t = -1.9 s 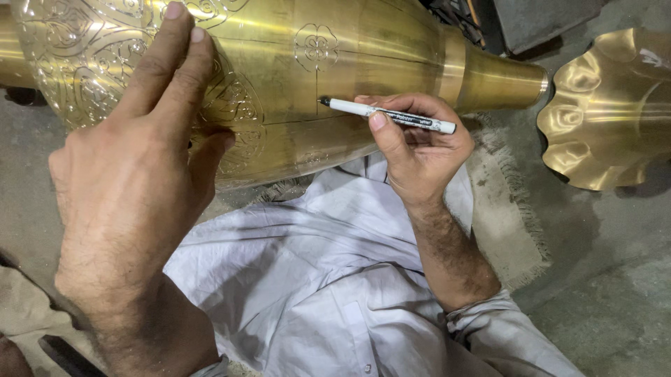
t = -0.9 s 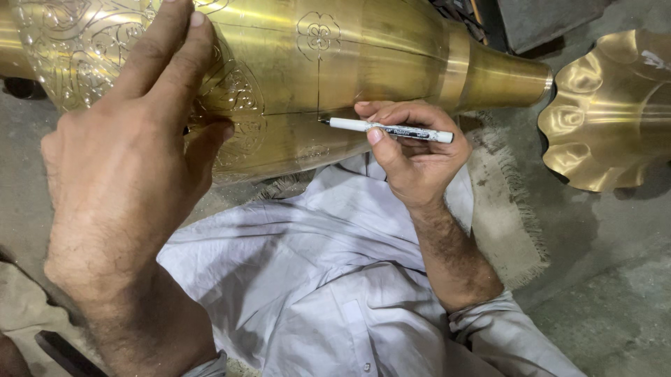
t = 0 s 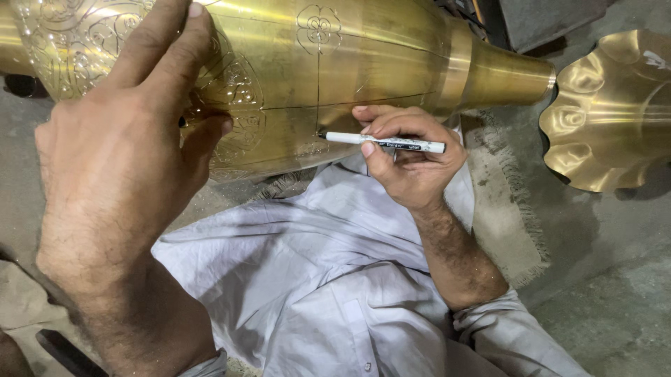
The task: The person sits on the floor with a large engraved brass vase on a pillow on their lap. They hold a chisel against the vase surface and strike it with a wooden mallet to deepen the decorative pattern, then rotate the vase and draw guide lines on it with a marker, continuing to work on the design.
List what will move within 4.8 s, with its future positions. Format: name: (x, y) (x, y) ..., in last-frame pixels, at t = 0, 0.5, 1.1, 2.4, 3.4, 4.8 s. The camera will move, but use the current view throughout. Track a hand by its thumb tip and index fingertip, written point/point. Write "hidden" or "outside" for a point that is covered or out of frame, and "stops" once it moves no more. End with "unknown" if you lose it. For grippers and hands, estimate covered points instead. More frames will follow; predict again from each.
large engraved brass vase: (254, 57) (258, 56) (254, 39) (246, 41) (253, 63) (264, 82)
white marker with black tip: (382, 141) (378, 146) (392, 111) (373, 136) (540, 68) (546, 57)
left hand: (221, 126)/(201, 22) (224, 129)/(198, 16) (221, 128)/(193, 7) (226, 110)/outside outside outside/(42, 99)
right hand: (367, 139)/(376, 132) (363, 145)/(373, 137) (384, 114)/(392, 105) (364, 133)/(375, 128) (549, 53)/(548, 54) (542, 41)/(545, 42)

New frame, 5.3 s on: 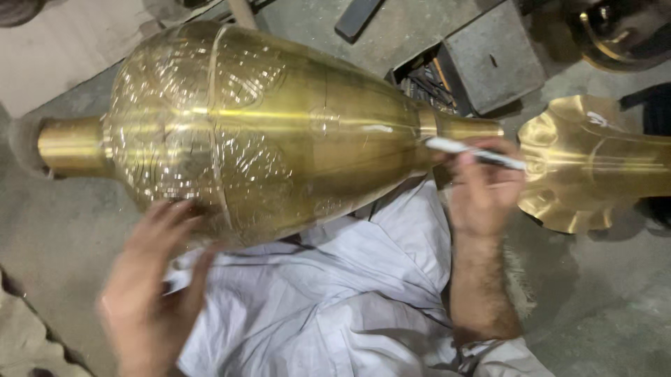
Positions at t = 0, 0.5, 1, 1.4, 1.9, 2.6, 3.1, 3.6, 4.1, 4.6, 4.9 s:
white marker with black tip: (474, 153) (376, 141) (371, 140) (368, 144) (361, 139) (361, 148) (369, 142) (362, 144) (364, 156) (363, 160) (363, 168)
left hand: (205, 248)/(183, 223) (241, 222)/(235, 183) (240, 221)/(231, 185) (236, 219)/(230, 186) (230, 216)/(224, 184) stops
right hand: (471, 156)/(486, 145) (367, 142)/(372, 134) (361, 141)/(371, 131) (357, 145)/(368, 134) (350, 142)/(360, 132) (348, 151)/(356, 143) (361, 141)/(366, 133) (347, 147)/(355, 137) (350, 156)/(355, 149) (348, 160)/(353, 153) (349, 169)/(354, 162)

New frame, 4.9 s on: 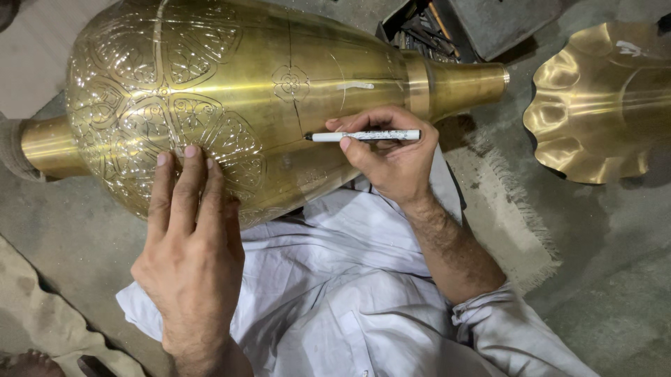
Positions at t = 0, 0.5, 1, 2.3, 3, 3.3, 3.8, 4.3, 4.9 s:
large engraved brass vase: (254, 109) (251, 108) (251, 109) (247, 109) (258, 111) (264, 120) (264, 127) (271, 140) (273, 125)
white marker with black tip: (363, 135) (365, 145) (366, 155) (365, 161) (512, 92) (520, 59) (512, 61) (516, 67) (391, 132)
left hand: (226, 198)/(215, 164) (227, 196)/(215, 162) (229, 198)/(215, 163) (226, 199)/(212, 160) (134, 221)/(97, 209) (55, 190)/(95, 166) (60, 172)/(84, 117) (60, 181)/(93, 158) (221, 237)/(195, 208)
right hand: (348, 139)/(352, 130) (350, 146)/(354, 138) (350, 157)/(354, 149) (349, 162)/(353, 156) (499, 89)/(516, 77) (514, 50)/(521, 41) (515, 46)/(519, 43) (512, 55)/(509, 56) (379, 138)/(386, 124)

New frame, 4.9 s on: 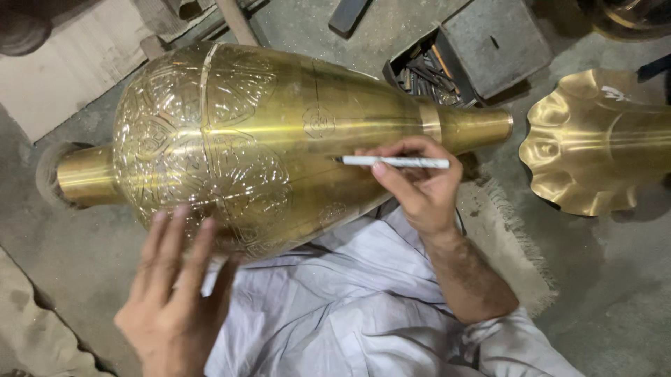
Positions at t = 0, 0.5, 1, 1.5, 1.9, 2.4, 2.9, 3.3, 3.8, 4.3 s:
white marker with black tip: (392, 161) (372, 134) (371, 137) (372, 143) (370, 144) (370, 145) (372, 154) (371, 152) (370, 157) (372, 170)
left hand: (224, 256)/(201, 227) (250, 242)/(225, 200) (248, 245)/(223, 203) (246, 244)/(220, 201) stops
right hand: (381, 167)/(387, 154) (358, 139)/(367, 127) (356, 141)/(363, 129) (357, 147)/(362, 138) (355, 147)/(361, 137) (354, 148)/(360, 138) (354, 158)/(359, 150) (355, 156)/(359, 149) (354, 160)/(361, 152) (356, 171)/(363, 163)

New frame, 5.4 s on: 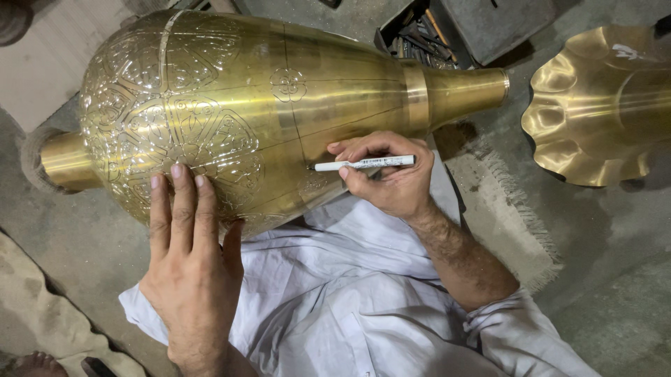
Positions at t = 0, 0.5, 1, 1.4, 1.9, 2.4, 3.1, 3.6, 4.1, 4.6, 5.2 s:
large engraved brass vase: (262, 119) (266, 119) (275, 131) (274, 139) (275, 139) (276, 132) (266, 133) (261, 134) (258, 132) stops
white marker with black tip: (362, 163) (378, 160) (511, 67) (509, 64) (496, 51) (521, 47) (367, 104) (365, 108) (364, 119) (364, 133) (365, 149)
left hand: (235, 222)/(204, 180) (237, 224)/(208, 189) (76, 207)/(113, 153) (62, 183)/(93, 134) (55, 180)/(95, 169) (192, 235)/(149, 207) (223, 224)/(188, 181) (223, 221)/(184, 179) (216, 219)/(178, 176) (214, 220)/(175, 176) (209, 218)/(174, 174)
right hand: (347, 168)/(351, 158) (365, 164)/(368, 156) (502, 57)/(516, 50) (498, 53)/(508, 49) (482, 42)/(494, 37) (498, 40)/(519, 34) (352, 110)/(363, 96) (349, 114)/(360, 102) (348, 124)/(356, 113) (347, 138)/(356, 128) (347, 154)/(355, 144)

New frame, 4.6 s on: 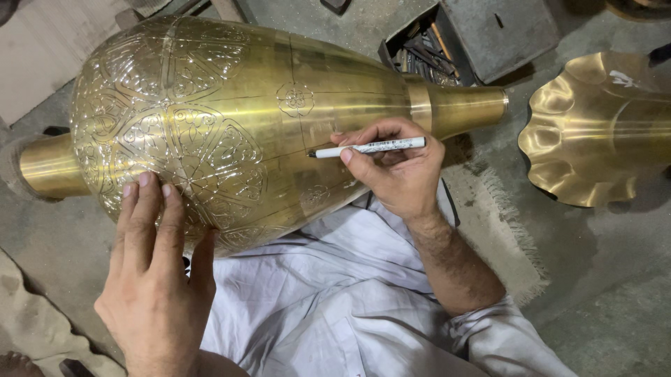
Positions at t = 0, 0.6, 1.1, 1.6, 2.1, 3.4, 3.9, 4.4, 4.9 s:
large engraved brass vase: (254, 132) (253, 130) (254, 129) (262, 139) (263, 146) (265, 133) (261, 136) stops
white marker with black tip: (367, 148) (366, 163) (365, 173) (552, 82) (503, 78) (372, 118) (368, 109) (368, 115) (367, 124)
left hand: (210, 230)/(171, 185) (204, 227)/(170, 183) (207, 223)/(172, 179) (55, 237)/(70, 204) (62, 190)/(84, 130) (226, 239)/(195, 192) (221, 241)/(196, 202) (219, 243)/(194, 201) (214, 241)/(190, 201)
right hand: (349, 151)/(359, 142) (348, 167)/(357, 157) (347, 176)/(356, 169) (541, 67)/(559, 69) (491, 67)/(503, 65) (356, 119)/(368, 106) (354, 112)/(364, 100) (352, 117)/(364, 105) (349, 129)/(360, 115)

